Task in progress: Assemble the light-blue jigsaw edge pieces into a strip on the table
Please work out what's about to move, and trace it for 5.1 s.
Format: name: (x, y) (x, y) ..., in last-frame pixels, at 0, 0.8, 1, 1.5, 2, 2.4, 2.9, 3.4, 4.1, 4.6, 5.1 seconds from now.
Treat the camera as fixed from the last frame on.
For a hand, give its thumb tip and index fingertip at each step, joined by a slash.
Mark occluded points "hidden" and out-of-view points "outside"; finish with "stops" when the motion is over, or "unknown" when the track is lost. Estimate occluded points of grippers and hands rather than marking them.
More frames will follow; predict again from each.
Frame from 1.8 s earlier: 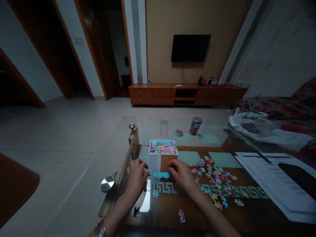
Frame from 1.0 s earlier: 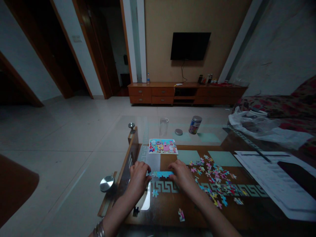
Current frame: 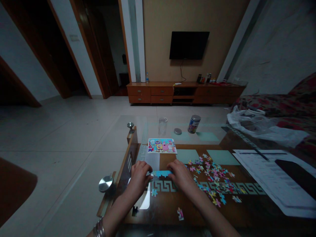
light-blue jigsaw edge piece: hidden hidden hidden hidden hidden hidden (139, 176) (138, 176) (143, 175) (145, 175) (147, 175)
left hand: (150, 176)/(152, 173) (146, 174)/(150, 167) (138, 176)/(147, 169) (143, 187)/(153, 179) (144, 186)/(153, 178) (135, 178)/(143, 169) (134, 182)/(137, 172) (136, 181)/(140, 172) (140, 180)/(144, 172) (141, 179)/(146, 173) (144, 180)/(148, 174)
right hand: (173, 174)/(168, 170) (173, 173)/(168, 171) (175, 171)/(169, 168) (176, 169)/(170, 168) (175, 169)/(169, 167) (174, 169)/(169, 168) (175, 172)/(170, 169) stops

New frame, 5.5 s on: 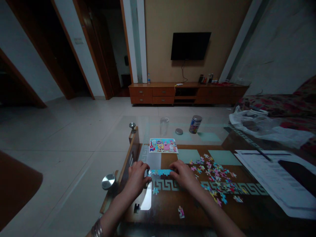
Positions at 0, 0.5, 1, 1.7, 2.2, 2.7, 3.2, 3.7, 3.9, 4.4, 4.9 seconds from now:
light-blue jigsaw edge piece: (148, 174) (147, 176) (146, 178) (146, 178) (144, 181) (145, 178) hidden hidden hidden hidden hidden
left hand: (148, 177)/(149, 171) (145, 180)/(148, 175) (144, 182)/(147, 176) (143, 183)/(146, 176) (141, 186)/(143, 180) (141, 184)/(143, 179) (140, 183)/(144, 181) (145, 176)/(148, 172) (144, 176)/(148, 174) (145, 176)/(149, 174) (147, 174)/(150, 173)
right hand: (173, 172)/(169, 170) (174, 172)/(170, 171) (174, 172)/(170, 171) (152, 179)/(147, 177) (149, 184)/(145, 180) (151, 169)/(149, 171) (149, 171)/(147, 172) (166, 168)/(162, 167) (171, 169)/(167, 169) (172, 172)/(168, 168) (173, 172)/(167, 168)

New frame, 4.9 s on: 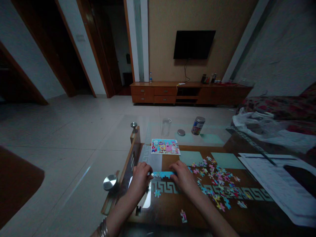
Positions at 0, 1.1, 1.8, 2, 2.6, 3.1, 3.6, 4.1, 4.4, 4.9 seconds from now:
left hand: (149, 176)/(152, 175) (152, 185)/(151, 171) (153, 187)/(153, 174) (153, 189)/(153, 174) (154, 190)/(155, 176) (151, 185)/(155, 180) (145, 180)/(149, 178) (144, 181)/(149, 177) stops

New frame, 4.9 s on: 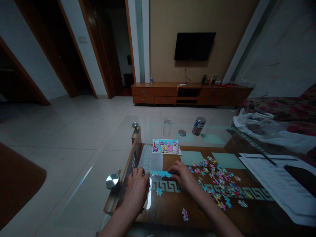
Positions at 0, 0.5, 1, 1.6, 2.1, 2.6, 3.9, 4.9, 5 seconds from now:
left hand: (146, 181)/(151, 176) (145, 183)/(151, 177) (146, 183)/(151, 177) (149, 181)/(155, 174) (153, 182)/(160, 175) (155, 181)/(157, 176) (146, 182)/(153, 176) (146, 181)/(153, 177) (146, 180)/(151, 177)

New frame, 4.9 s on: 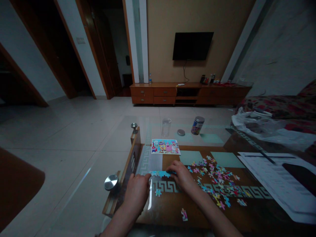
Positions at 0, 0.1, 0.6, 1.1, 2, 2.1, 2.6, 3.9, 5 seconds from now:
strip of joined light-blue jigsaw pieces: (161, 174) (161, 174) (161, 174) (161, 173) (161, 174) (161, 174) (163, 174) (166, 170) (166, 177)
left hand: (145, 182)/(152, 178) (144, 181)/(150, 178) (145, 182)/(152, 177) (146, 182)/(153, 177) (145, 181)/(151, 177) (145, 181)/(151, 176) (147, 175)/(149, 166) (153, 170)/(151, 165) (155, 172)/(153, 167)
right hand: (172, 175)/(166, 173) (173, 175)/(166, 173) (172, 176)/(166, 173) (172, 175)/(166, 173) (172, 175)/(166, 173) (172, 175)/(166, 173) (180, 166)/(176, 163) (181, 166)/(178, 164) (176, 171)/(174, 168)

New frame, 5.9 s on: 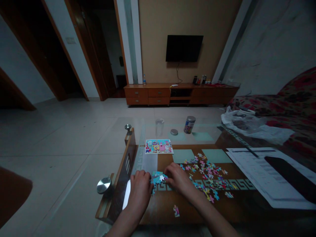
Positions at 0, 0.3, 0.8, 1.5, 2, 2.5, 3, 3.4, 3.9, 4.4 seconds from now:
strip of joined light-blue jigsaw pieces: (159, 177) (161, 178) (162, 179) (153, 180) (152, 179) stops
left hand: (149, 185)/(151, 182) (153, 184)/(156, 184) (151, 180)/(163, 175) (137, 185)/(150, 178) (139, 186)/(149, 179) (139, 186)/(149, 177) (139, 186)/(149, 179) (139, 188)/(149, 179) (139, 188)/(149, 177) (145, 191)/(153, 181)
right hand: (168, 179)/(165, 176) (173, 182)/(169, 177) (169, 180)/(164, 176) (152, 185)/(153, 177) (151, 184)/(152, 177) (152, 182)/(152, 176) (150, 180)/(151, 176) (151, 180)/(151, 177) (160, 174)/(158, 171) (158, 180)/(158, 175)

